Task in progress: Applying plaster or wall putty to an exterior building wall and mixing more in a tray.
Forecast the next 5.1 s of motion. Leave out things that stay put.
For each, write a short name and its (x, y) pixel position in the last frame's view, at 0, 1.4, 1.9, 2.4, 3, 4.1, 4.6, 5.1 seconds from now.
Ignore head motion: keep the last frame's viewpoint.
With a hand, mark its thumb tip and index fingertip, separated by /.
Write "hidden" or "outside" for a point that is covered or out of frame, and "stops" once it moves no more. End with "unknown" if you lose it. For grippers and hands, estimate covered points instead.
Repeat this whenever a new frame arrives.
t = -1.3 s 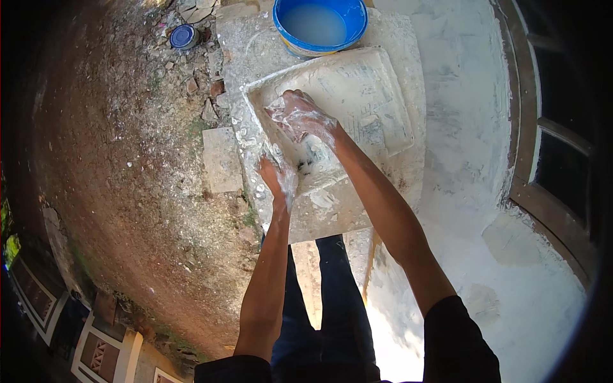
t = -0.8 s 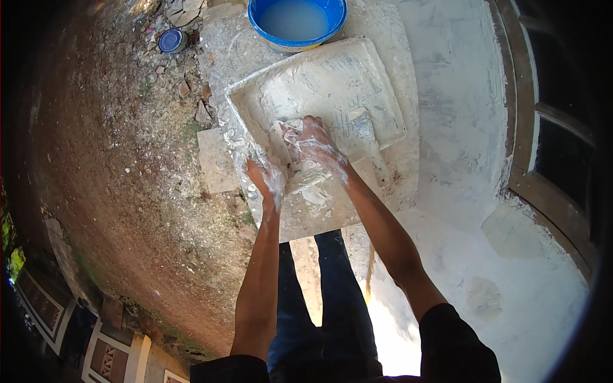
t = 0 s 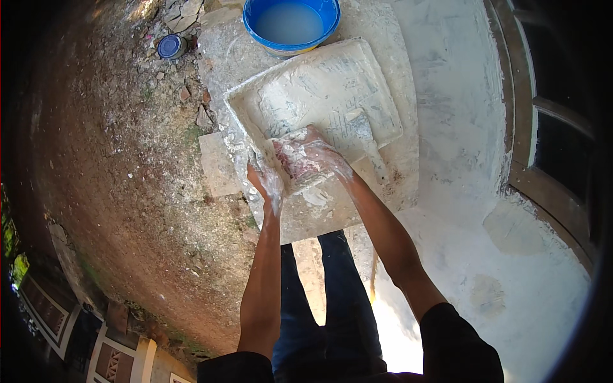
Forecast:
red plastic scraper: (294, 158) (294, 155) (302, 160) (296, 158) (295, 160) (346, 115) (349, 100) (354, 112)
left hand: (265, 155)/(264, 148) (276, 191)/(270, 179) stops
right hand: (284, 149)/(295, 142) (281, 144)/(297, 136) (296, 144)/(294, 143) (291, 148)/(297, 142) (293, 148)/(304, 138) (356, 122)/(357, 114) (349, 115)/(351, 96) (352, 127)/(355, 119)

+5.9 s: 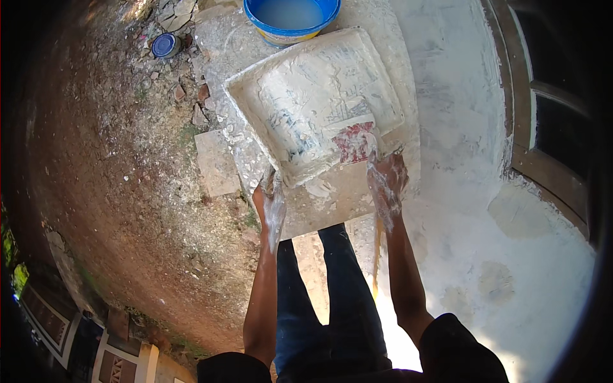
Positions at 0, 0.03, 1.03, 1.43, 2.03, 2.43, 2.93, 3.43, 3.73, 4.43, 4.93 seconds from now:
metal putty knife: (356, 108) (356, 108) (326, 171) (312, 159) (318, 153) (315, 154) (294, 165) (313, 163) (302, 170) (320, 143) (298, 157)
left hand: (276, 180)/(270, 168) (276, 180)/(270, 168) (275, 180)/(270, 170) (275, 182)/(273, 174) (274, 184)/(270, 173) (274, 183)/(272, 173) (276, 186)/(273, 178) (274, 182)/(267, 171) (278, 183)/(271, 172) (256, 148)/(249, 135) (253, 153)/(254, 143)
right hand: (372, 155)/(386, 150) (376, 155)/(393, 149) (339, 205)/(329, 208) (315, 189)/(299, 189) (333, 183)/(323, 184) (320, 184)/(309, 189) (287, 191)/(298, 192) (320, 190)/(307, 194) (298, 202)/(301, 202) (323, 177)/(303, 181) (287, 183)/(292, 187)

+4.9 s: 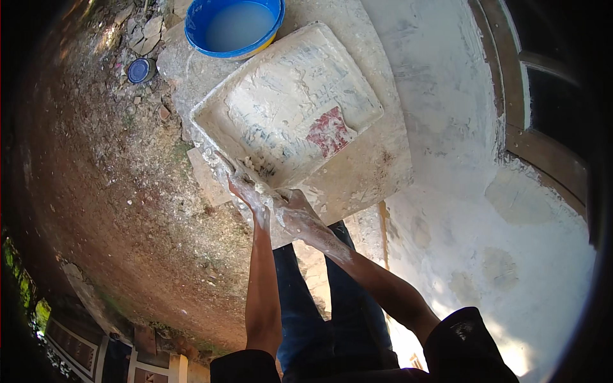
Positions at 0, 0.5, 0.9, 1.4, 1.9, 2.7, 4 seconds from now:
metal putty knife: (262, 186) (259, 178) (252, 167) (263, 176) (255, 171) (247, 146) (247, 146)
left hand: (235, 171)/(236, 160) (219, 163)/(206, 147) (219, 158)/(219, 147) (224, 157)/(224, 147) (224, 158)/(220, 149) (223, 159)/(222, 151) (229, 154)/(227, 147)
right hand: (269, 198)/(278, 198) (271, 192)/(274, 191) (264, 181)/(270, 180) (279, 188)/(282, 195) (271, 183)/(275, 185) (277, 161)/(265, 153) (270, 153)/(261, 156)

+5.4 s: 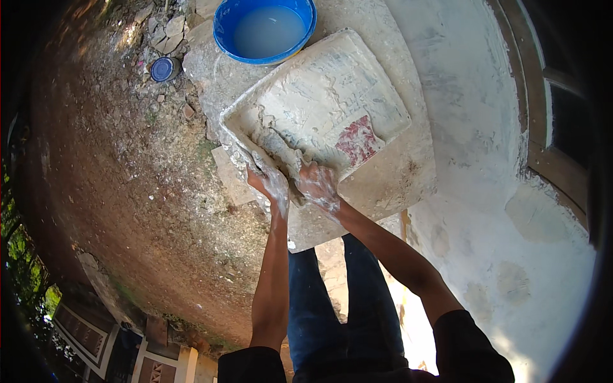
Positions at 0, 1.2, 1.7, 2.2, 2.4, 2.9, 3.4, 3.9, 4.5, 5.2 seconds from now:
metal putty knife: (284, 153) (286, 154) (270, 138) (294, 158) (292, 158) (290, 153) (283, 153) (271, 140) (298, 160) (309, 162)
right hand: (301, 173)/(301, 157) (299, 176)/(300, 167) (288, 159)/(289, 152) (313, 177)/(312, 167) (308, 176)/(305, 159) (304, 166)/(303, 149) (294, 167)/(297, 164) (282, 156)/(286, 152) (301, 163)/(300, 166) (324, 180)/(318, 182)

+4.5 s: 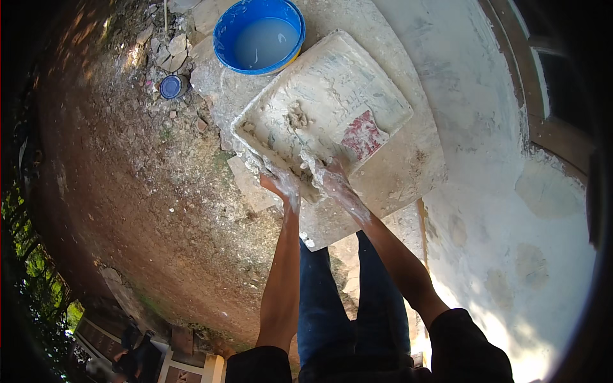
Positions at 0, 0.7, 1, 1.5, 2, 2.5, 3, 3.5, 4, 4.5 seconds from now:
metal putty knife: (308, 160) (318, 161) (300, 167) (295, 146) (295, 154) (292, 153) (285, 151) (292, 151) (300, 160) (292, 153)
right hand: (311, 162)/(311, 166) (334, 177)/(329, 179) (334, 172)/(327, 171) (312, 168)/(315, 157) (314, 170)/(313, 163) (305, 168)/(305, 162) (296, 162)/(299, 159) (295, 160)/(304, 148) (312, 187)/(320, 175) (308, 170)/(308, 158)

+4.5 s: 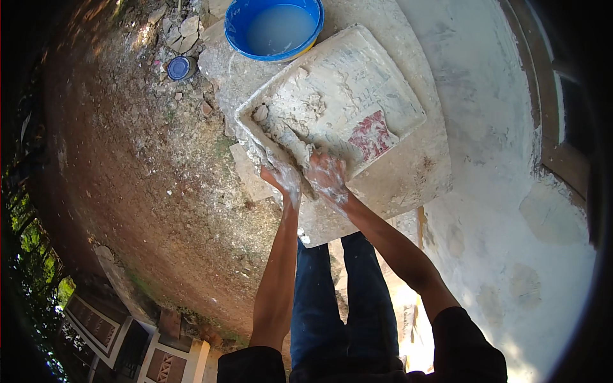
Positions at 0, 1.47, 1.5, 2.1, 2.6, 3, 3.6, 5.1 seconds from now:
red plastic scraper: (372, 134) (372, 134) (372, 134) (372, 134) (372, 133) (374, 131) (372, 131) (298, 131)
metal putty knife: (297, 146) (314, 173) (317, 172) (334, 167) (272, 188) (276, 172) (259, 139) (263, 138)
left hand: (276, 154)/(269, 148) (274, 153)/(274, 151) (274, 153)/(275, 150) (299, 175)/(281, 161) (284, 195)/(280, 188) (294, 182)/(281, 173) (274, 156)/(255, 145) (278, 157)/(256, 147)
right hand: (311, 165)/(313, 153) (339, 181)/(334, 180) (343, 178)/(335, 175) (339, 194)/(342, 176) (380, 150)/(399, 141) (382, 149)/(396, 142) (383, 144)/(399, 135) (306, 136)/(307, 122)

